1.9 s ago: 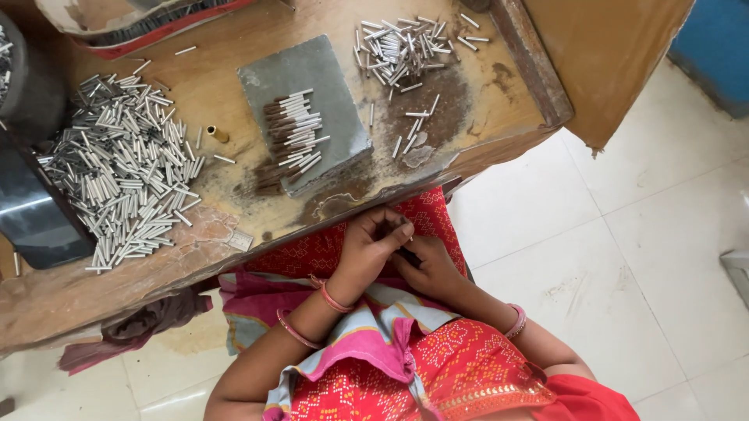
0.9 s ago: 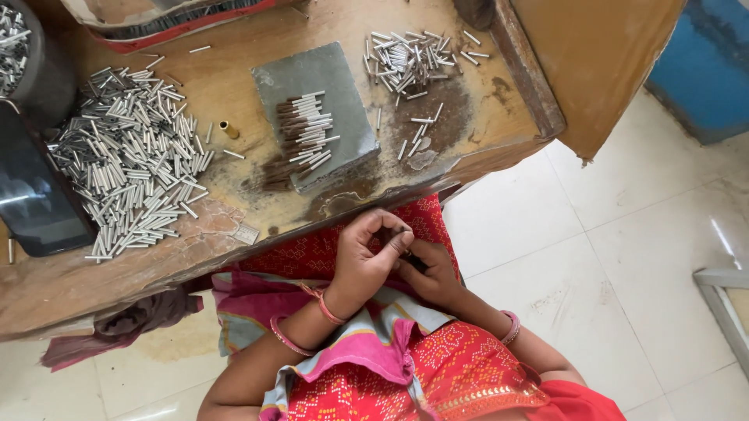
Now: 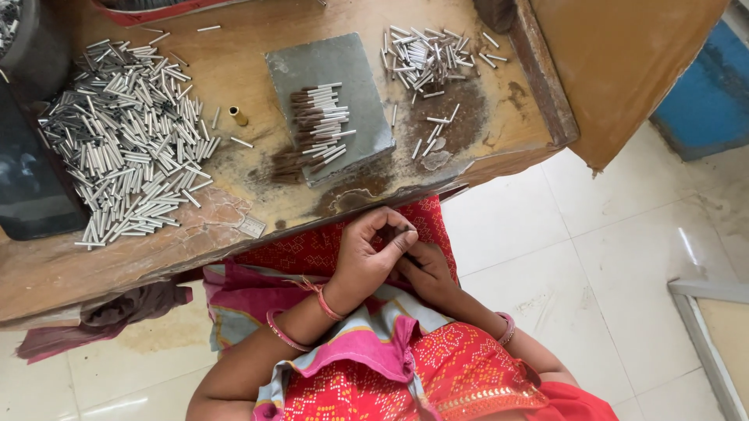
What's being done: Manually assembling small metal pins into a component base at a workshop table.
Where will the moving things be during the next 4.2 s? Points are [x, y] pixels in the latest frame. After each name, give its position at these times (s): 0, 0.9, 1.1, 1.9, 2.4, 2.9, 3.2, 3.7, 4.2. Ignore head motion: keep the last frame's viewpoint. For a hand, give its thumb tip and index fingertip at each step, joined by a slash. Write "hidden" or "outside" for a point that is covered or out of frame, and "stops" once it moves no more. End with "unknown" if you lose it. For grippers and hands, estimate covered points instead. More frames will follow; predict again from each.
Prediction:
thin black hand tool: [412, 260] [408, 268] [407, 268] [438, 258] [441, 253] [442, 252] [440, 250] [445, 254] [439, 256]
right hand: [397, 258]/[391, 258] [390, 272]/[387, 267] [389, 271]/[384, 264] [414, 251]/[416, 244] [414, 245]/[423, 241] stops

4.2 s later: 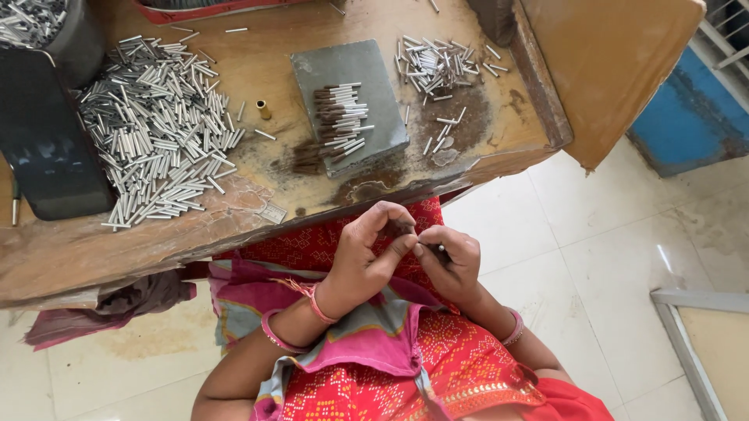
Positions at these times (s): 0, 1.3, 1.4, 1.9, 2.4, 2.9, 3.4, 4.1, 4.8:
thin black hand tool: [438, 251] [438, 245] [438, 247] [441, 236] [446, 134] [460, 115] [441, 150] [465, 192] [463, 208]
small silver pin: [417, 239] [418, 231] [417, 232] [414, 226] [351, 92] hidden hidden hidden hidden
small silver pin: [441, 132] [441, 132] [441, 132] [441, 132] [441, 118] [440, 104] [420, 132] [443, 177] [442, 191]
left hand: [412, 236]/[408, 228] [415, 234]/[409, 230] [416, 236]/[410, 232] [409, 230]/[404, 222] [350, 99]/[347, 90] [423, 129]/[434, 114] [407, 119]/[408, 117] [430, 177]/[435, 169] [431, 184]/[432, 177]
right hand: [417, 243]/[422, 240] [415, 238]/[418, 235] [415, 239]/[417, 236] [418, 228]/[421, 224] [438, 133]/[440, 124] [434, 128]/[435, 125] [437, 148]/[426, 121] [439, 181]/[446, 174] [437, 200]/[442, 195]

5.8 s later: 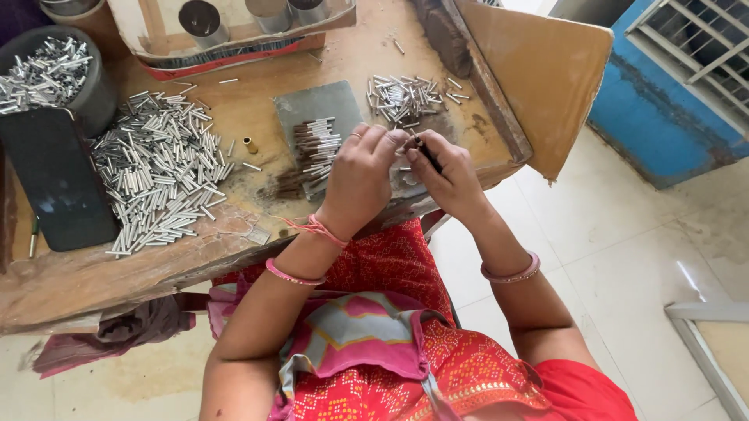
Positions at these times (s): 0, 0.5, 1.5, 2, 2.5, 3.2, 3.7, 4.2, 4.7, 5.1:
thin black hand tool: [428, 156] [407, 186] [437, 229] [454, 193] [427, 174] [427, 189] [405, 199] [431, 235] [439, 237] [440, 246]
small silver pin: [406, 143] [391, 174] [413, 216] [403, 205] hidden hidden hidden hidden hidden hidden
small silver pin: [402, 171] [402, 171] [402, 171] [402, 171] [396, 175] [389, 178] [383, 180] [402, 209] [413, 222] [416, 232]
left hand: [393, 154]/[403, 136] [379, 159]/[379, 163] [403, 212]/[404, 207] [388, 208]/[389, 200] [379, 179]/[382, 174] [391, 204]/[391, 192] [379, 180]/[377, 174] [391, 203]/[389, 197] [403, 220]/[404, 212] [407, 229]/[402, 220]
right hand: [412, 159]/[410, 153] [414, 187]/[398, 168] [413, 221]/[423, 220] [441, 191]/[435, 199] [411, 178]/[416, 167] [410, 190]/[414, 184] [416, 207]/[397, 184] [410, 214]/[404, 188] [415, 228]/[422, 224] [416, 236]/[424, 235]

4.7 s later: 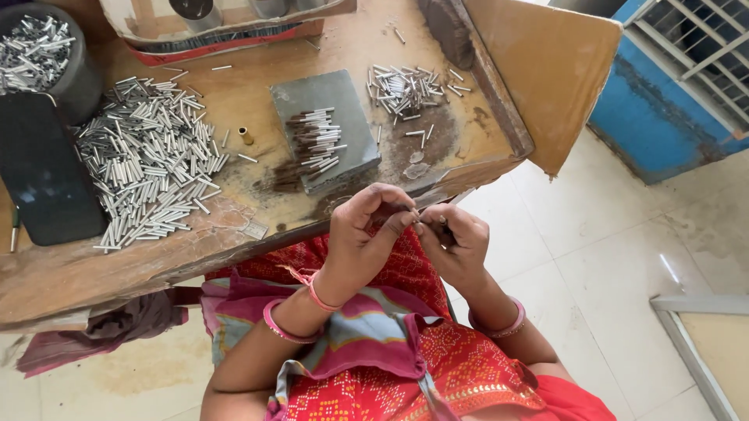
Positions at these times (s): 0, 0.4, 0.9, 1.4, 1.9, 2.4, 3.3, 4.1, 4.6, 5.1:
thin black hand tool: [442, 232] [442, 240] [450, 265] [434, 238] [412, 257] [439, 256] [441, 229] [430, 165] [420, 167] [422, 207]
small silver pin: [417, 215] [419, 226] [401, 220] [412, 224] [408, 219] [416, 240] [404, 220] hidden hidden hidden
small silver pin: [423, 140] [423, 140] [423, 140] [423, 140] [423, 140] [423, 140] [423, 140] [406, 153] [397, 160] [407, 195]
left hand: [407, 214]/[408, 206] [411, 223]/[407, 214] [399, 217]/[398, 216] [406, 221]/[404, 216] [406, 216]/[404, 214] [414, 232]/[413, 233] [399, 222]/[393, 216] [353, 150]/[354, 142] [387, 148]/[385, 150] [398, 183]/[391, 183]
right hand: [417, 222]/[425, 218] [418, 230]/[427, 229] [419, 253]/[426, 250] [420, 232]/[416, 225] [400, 265]/[396, 250] [416, 248]/[419, 244] [419, 214]/[420, 214] [415, 165]/[421, 155] [417, 164]/[405, 151] [412, 200]/[406, 163]

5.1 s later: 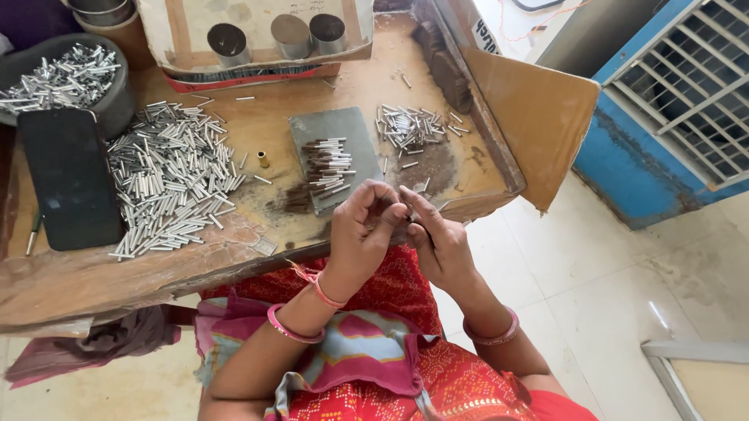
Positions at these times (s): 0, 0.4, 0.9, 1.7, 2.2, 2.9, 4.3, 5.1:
thin black hand tool: [421, 228] [408, 258] [414, 279] [403, 309] [415, 295] [420, 284] [409, 278] [403, 279]
small silver pin: [408, 215] [383, 239] [389, 271] [376, 291] [382, 282] [404, 268] [398, 266] [397, 267]
left hand: [400, 206]/[394, 205] [374, 231]/[369, 227] [379, 267]/[379, 266] [368, 277]/[371, 279] [374, 268]/[373, 272] [399, 257]/[398, 262] [397, 257]/[392, 259] [396, 256]/[391, 259]
right hand: [412, 222]/[408, 188] [402, 256]/[387, 234] [389, 271]/[395, 268] [380, 302]/[388, 300] [390, 289]/[396, 288] [396, 279]/[404, 276] [388, 272]/[389, 269] [385, 275]/[387, 272]

